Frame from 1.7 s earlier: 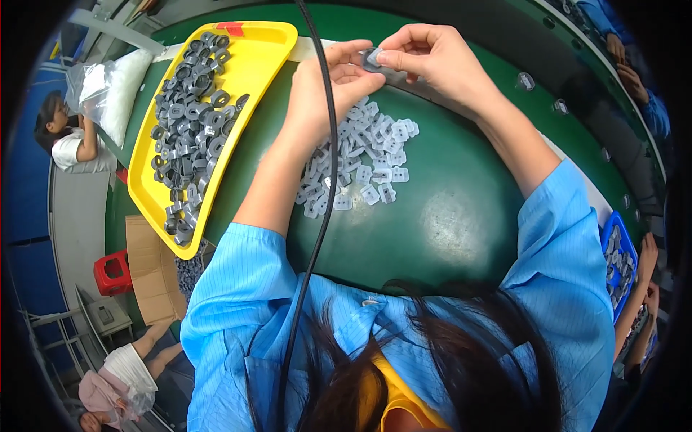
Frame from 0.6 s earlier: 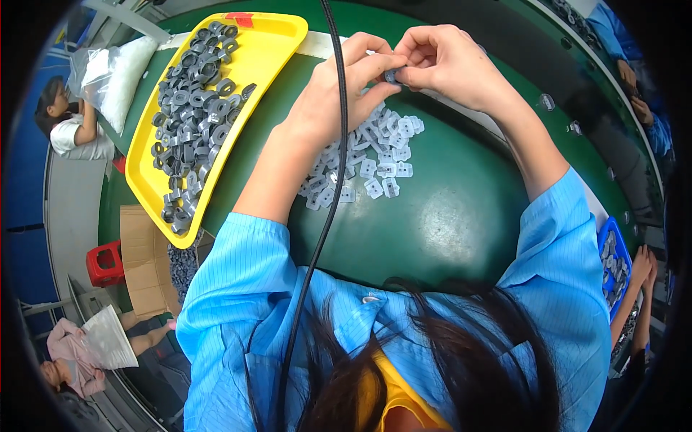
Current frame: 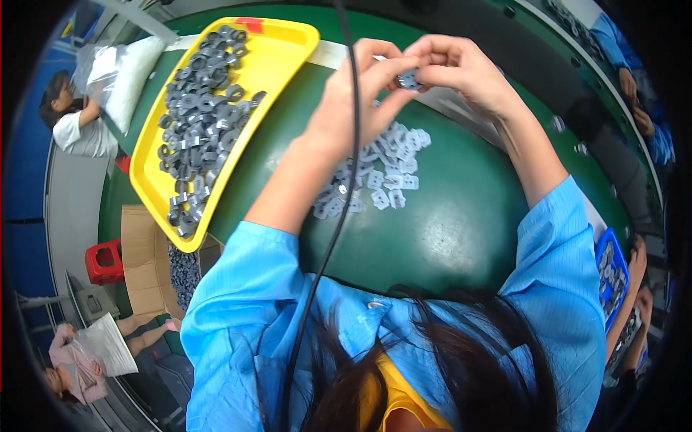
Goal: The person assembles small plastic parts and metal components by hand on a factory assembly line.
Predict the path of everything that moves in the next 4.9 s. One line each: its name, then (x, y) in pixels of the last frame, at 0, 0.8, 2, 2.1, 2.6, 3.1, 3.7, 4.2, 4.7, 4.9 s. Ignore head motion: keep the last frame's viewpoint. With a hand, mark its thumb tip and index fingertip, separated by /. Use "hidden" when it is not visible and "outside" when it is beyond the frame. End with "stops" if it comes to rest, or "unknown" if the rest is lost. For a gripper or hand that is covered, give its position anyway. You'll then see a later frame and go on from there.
dark gray round plastic housing: (408, 79) hidden (565, 130) stops
handful of dark gray housings: hidden hidden hidden hidden (327, 50) (348, 82) (326, 77) (333, 87) (344, 78) (347, 81)
dark gray round plastic housing: hidden hidden hidden hidden hidden hidden (341, 55) (358, 54) (353, 65) (363, 55)
dark gray round plastic housing: hidden hidden hidden hidden hidden (368, 84) (377, 111) stops
translucent plastic insert plate: hidden hidden hidden hidden hidden hidden hidden (399, 97) (374, 53) (368, 56)
left hand: (408, 92)/(415, 62) (232, 43)/(210, 37) (224, 29)/(225, 21) (211, 26)/(218, 22) (324, 30)/(339, 33) (359, 85)/(359, 62) (337, 52)/(342, 46) (354, 56)/(354, 42) (371, 73)/(362, 51) (356, 54)/(358, 45)
right hand: (413, 73)/(402, 64) (398, 53)/(398, 44) (393, 85)/(389, 83) (387, 89)/(381, 85) (404, 93)/(394, 83) (371, 66)/(362, 55) (407, 122)/(421, 110) (406, 95)/(409, 90) (376, 46)/(377, 50) (370, 52)/(373, 55)

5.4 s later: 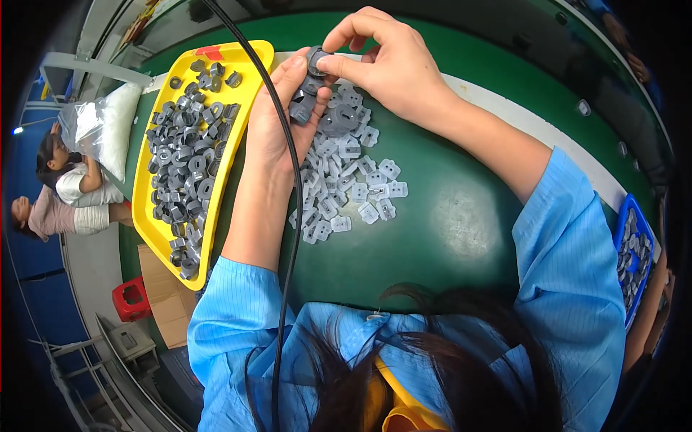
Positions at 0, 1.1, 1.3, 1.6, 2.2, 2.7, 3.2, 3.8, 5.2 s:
handful of dark gray housings: (304, 103) (314, 96) (319, 89) (299, 88) hidden hidden hidden hidden hidden
dark gray round plastic housing: (318, 60) (314, 74) (315, 70) (292, 66) (381, 38) (494, 66) stops
dark gray round plastic housing: hidden hidden hidden hidden (330, 85) (304, 71) (321, 66) (333, 73) (436, 38)
dark gray round plastic housing: hidden hidden hidden hidden hidden hidden hidden (318, 93) (306, 71)
translucent plastic insert plate: hidden (335, 71) (337, 69) (318, 57) hidden hidden hidden hidden hidden
translucent plastic insert plate: hidden hidden hidden hidden hidden (359, 97) (331, 65) hidden hidden
left hand: (294, 57)/(310, 52) (317, 61)/(321, 56) (320, 59)/(324, 56) (298, 54)/(305, 50) (340, 85)/(333, 65) (322, 80)/(312, 55) (338, 86)/(327, 53) (351, 87)/(339, 53) (315, 75)/(302, 54)
right hand: (324, 64)/(332, 57) (333, 61)/(334, 57) (335, 67)/(337, 59) (329, 50)/(322, 49) (383, 34)/(389, 25) (360, 90)/(363, 83) (337, 64)/(346, 58) (340, 68)/(345, 72) (362, 94)/(348, 85)

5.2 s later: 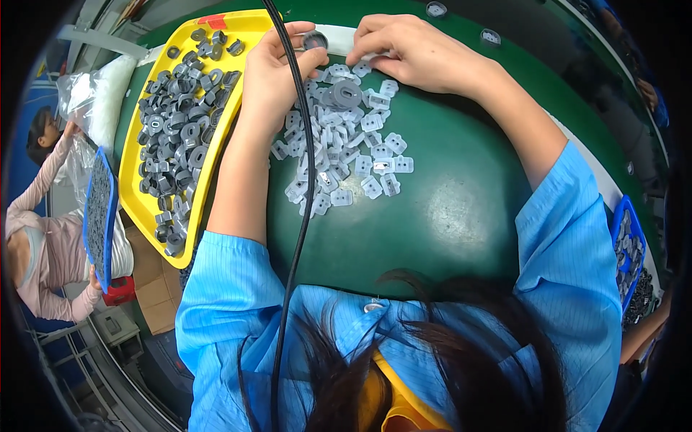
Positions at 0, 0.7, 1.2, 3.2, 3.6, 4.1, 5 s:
dark gray round plastic housing: (315, 42) (339, 35) (348, 43) hidden hidden hidden (508, 60)
dark gray round plastic housing: hidden hidden hidden (337, 51) (324, 47) (343, 45) (359, 36)
translucent plastic insert plate: (362, 67) (342, 30) hidden hidden hidden hidden hidden
left hand: (325, 46)/(312, 26) (354, 51)/(330, 28) (359, 55)/(337, 27) (358, 59)/(345, 32) (350, 56)/(329, 26) (359, 59)/(338, 24) (363, 57)/(347, 20)
right hand: (371, 69)/(357, 60) (346, 32)/(354, 34) (349, 35)/(346, 33) (355, 35)/(364, 37) (350, 40)/(355, 34) (355, 45)/(363, 46) (362, 41)/(359, 29)

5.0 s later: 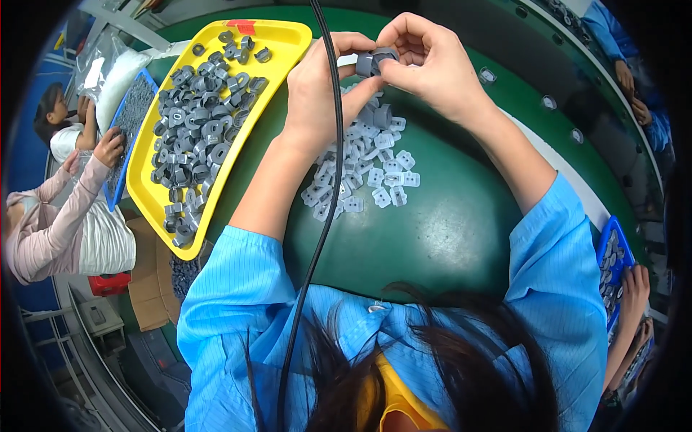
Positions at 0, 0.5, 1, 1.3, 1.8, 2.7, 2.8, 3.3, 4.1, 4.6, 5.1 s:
dark gray round plastic housing: (384, 60) (422, 44) (520, 88) stops
dark gray round plastic housing: (364, 65) (373, 86) (339, 66) (364, 65) (362, 62) (378, 72) (381, 75) (374, 64) (432, 54) (473, 52) (473, 52)
dark gray round plastic housing: hidden hidden hidden hidden hidden hidden hidden hidden hidden (319, 33) (349, 58)
dark gray round plastic housing: hidden hidden hidden hidden hidden hidden hidden hidden hidden (314, 54) (339, 75)
translucent plastic insert plate: hidden hidden (359, 83) (366, 56) (362, 59) (377, 71) (380, 74) hidden hidden hidden hidden
translucent plastic insert plate: hidden hidden hidden hidden hidden hidden hidden hidden hidden (368, 89) (378, 56)
left hand: (382, 79)/(372, 43) (373, 94)/(373, 75) (357, 77)/(348, 51) (373, 78)/(358, 50) (378, 70)/(356, 51) (387, 82)/(377, 55) (389, 85)/(381, 56) (388, 74)/(382, 43) (285, 56)/(264, 39) (296, 24)/(313, 22) (363, 68)/(342, 39)
right hand: (383, 64)/(381, 53) (416, 42)/(423, 35) (374, 87)/(369, 80) (375, 51)/(374, 53) (367, 51)/(366, 53) (380, 65)/(378, 68) (385, 70)/(386, 69) (376, 57)/(371, 54) (433, 29)/(435, 17) (375, 92)/(367, 79) (375, 63)/(380, 63)

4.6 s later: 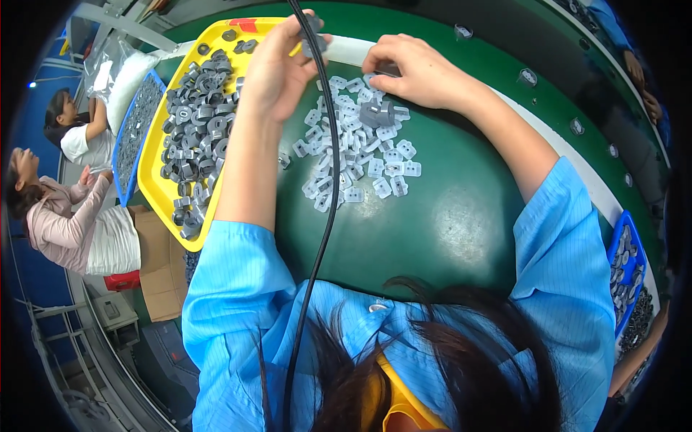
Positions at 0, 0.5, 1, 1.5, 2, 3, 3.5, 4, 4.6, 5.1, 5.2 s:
dark gray round plastic housing: (311, 25) (341, 48) (361, 50) (374, 60) (381, 43) hidden hidden (518, 64) stops
dark gray round plastic housing: (314, 46) (335, 66) (354, 66) (350, 66) (346, 48) (356, 51) (361, 51) (376, 59) (384, 65) (371, 52) (372, 52)
translucent plastic insert plate: (371, 80) (377, 46) (378, 54) (379, 62) hidden hidden hidden hidden hidden hidden hidden
translucent plastic insert plate: hidden hidden hidden hidden hidden (378, 50) (365, 50) (378, 59) (385, 66) (374, 52) hidden
left hand: (293, 18)/(311, 16) (363, 59)/(341, 31) (374, 61)/(365, 39) (374, 71)/(372, 41) (359, 59)/(344, 35) (370, 64)/(343, 43) (377, 61)/(354, 41) (387, 68)/(373, 43) (389, 82)/(386, 48) (380, 66)/(374, 33) (388, 70)/(375, 38)
right hand: (378, 82)/(369, 70) (374, 53)/(380, 53) (371, 47)/(375, 40) (386, 63)/(386, 59) (382, 46)/(387, 33) (383, 55)/(383, 48) (370, 50)/(376, 44) (378, 49)/(377, 51) (391, 60)/(383, 60) (385, 39)/(369, 41) (379, 44)/(369, 43)

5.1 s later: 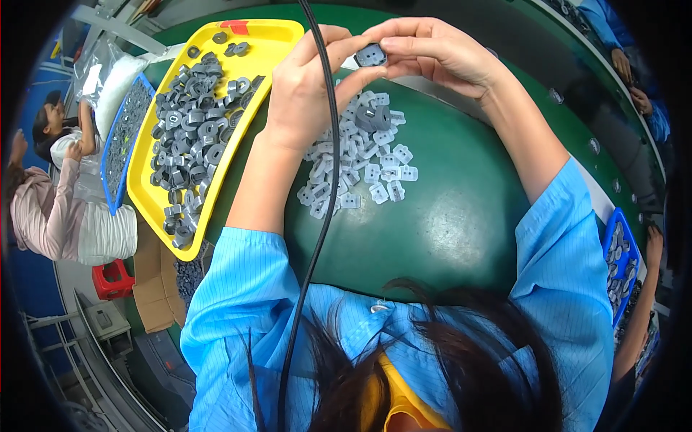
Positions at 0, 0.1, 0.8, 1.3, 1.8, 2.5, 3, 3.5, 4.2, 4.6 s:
dark gray round plastic housing: (370, 55) (371, 56) hidden hidden (479, 59) stops
dark gray round plastic housing: hidden hidden hidden (296, 110) (330, 48) (352, 51) (361, 60) (370, 69) (437, 30) (437, 40)
dark gray round plastic housing: (371, 117) (371, 117) (371, 117) (371, 117) (371, 117) (371, 117) (371, 117) (371, 117) (369, 75) (348, 56)
translucent plastic insert plate: hidden hidden hidden (376, 76) (370, 65) (359, 47) hidden hidden hidden hidden
left hand: (376, 69)/(371, 36) (384, 74)/(372, 41) (329, 72)/(324, 43) (299, 118)/(300, 88) (350, 62)/(337, 38) (366, 60)/(344, 39) (373, 73)/(362, 46) (381, 84)/(376, 55) (376, 93)/(376, 65) (361, 71)/(352, 45)
right hand: (382, 42)/(364, 43) (376, 47)/(364, 46) (402, 64)/(399, 51) (382, 68)/(379, 56) (381, 75)/(389, 68) (368, 44)/(372, 42) (367, 55)/(366, 50) (386, 69)/(381, 62) (417, 36)/(419, 22) (405, 116)/(414, 102)

